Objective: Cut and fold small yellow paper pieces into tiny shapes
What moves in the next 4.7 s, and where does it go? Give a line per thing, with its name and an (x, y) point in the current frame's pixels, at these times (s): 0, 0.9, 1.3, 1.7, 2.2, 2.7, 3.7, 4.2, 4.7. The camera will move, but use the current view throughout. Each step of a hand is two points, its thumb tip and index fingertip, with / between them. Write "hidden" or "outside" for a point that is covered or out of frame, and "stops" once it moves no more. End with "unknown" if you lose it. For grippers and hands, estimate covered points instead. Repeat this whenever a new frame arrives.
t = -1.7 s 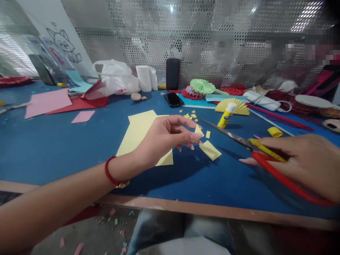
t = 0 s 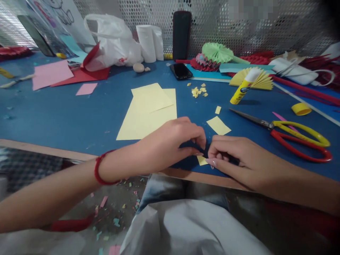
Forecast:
small yellow paper piece: (202, 160) (205, 158) (205, 159) (202, 154) (201, 155) (202, 154) (201, 153) (203, 156) (202, 153)
left hand: (195, 147)/(201, 150) (199, 182)/(202, 160) (199, 181)/(201, 160) (199, 178)/(199, 164) (193, 178)/(196, 165) (196, 181)/(200, 163) (196, 170)/(200, 160) (198, 173)/(200, 166) (203, 163)/(207, 159)
right hand: (209, 158)/(218, 168) (239, 169)/(218, 171) (233, 176)/(214, 172) (222, 154)/(209, 160) (206, 148)/(208, 155) (207, 147)/(207, 153) (206, 146)/(207, 151) (206, 146)/(207, 152) (208, 146)/(210, 153)

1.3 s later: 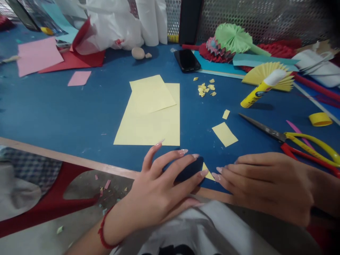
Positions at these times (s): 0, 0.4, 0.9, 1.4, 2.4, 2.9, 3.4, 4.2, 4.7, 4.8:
small yellow paper piece: (208, 173) (206, 169) (204, 168) stops
left hand: (201, 200)/(203, 174) (200, 198)/(201, 178) (194, 194)/(198, 179) (196, 198)/(202, 177) (199, 189)/(203, 173) (200, 191)/(201, 178) (206, 182)/(210, 172) (208, 175)/(210, 171) (202, 177)/(208, 174) (200, 180)/(207, 175)
right hand: (236, 196)/(216, 186) (228, 175)/(212, 177) (210, 163)/(211, 170) (211, 160)/(210, 167) (210, 159)/(210, 164) (210, 159)/(211, 166) (212, 159)/(214, 167) (211, 158)/(214, 166) (205, 156)/(212, 164) (206, 156)/(211, 165)

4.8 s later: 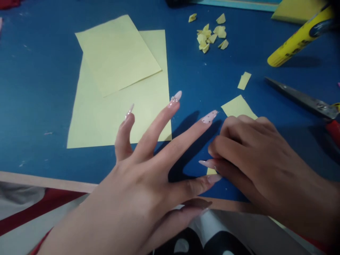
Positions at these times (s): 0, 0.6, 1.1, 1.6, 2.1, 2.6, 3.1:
small yellow paper piece: (211, 171) (211, 176) (211, 170) (211, 169) (213, 180) (214, 179) (216, 172)
left hand: (205, 201)/(213, 180) (217, 225)/(221, 177) (198, 204)/(216, 176) (194, 202)/(215, 176) (209, 194)/(204, 172) (208, 176)/(208, 180) (206, 170)/(212, 183)
right hand: (211, 154)/(219, 166) (216, 153)/(219, 167) (210, 155)/(225, 166) (220, 159)/(216, 170) (231, 168)/(227, 182) (229, 168)/(229, 178) (234, 173)/(234, 174)

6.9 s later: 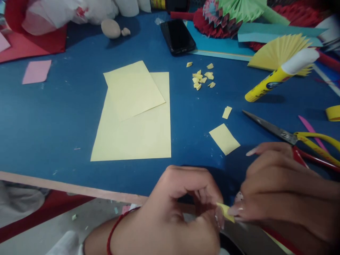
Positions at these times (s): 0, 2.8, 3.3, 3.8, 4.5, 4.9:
small yellow paper piece: (226, 211) hidden hidden outside (273, 251) (247, 246)

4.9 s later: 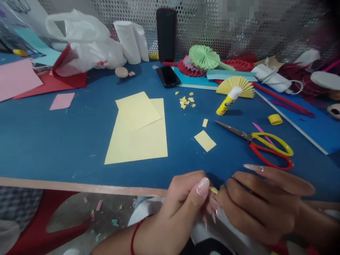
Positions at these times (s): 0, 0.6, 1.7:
small yellow paper piece: (214, 190) (205, 190) hidden
left hand: (207, 179)/(202, 211) (222, 204)/(208, 207) (234, 211)/(214, 206)
right hand: (219, 190)/(219, 198) (217, 189)/(221, 208) (213, 187)/(218, 199)

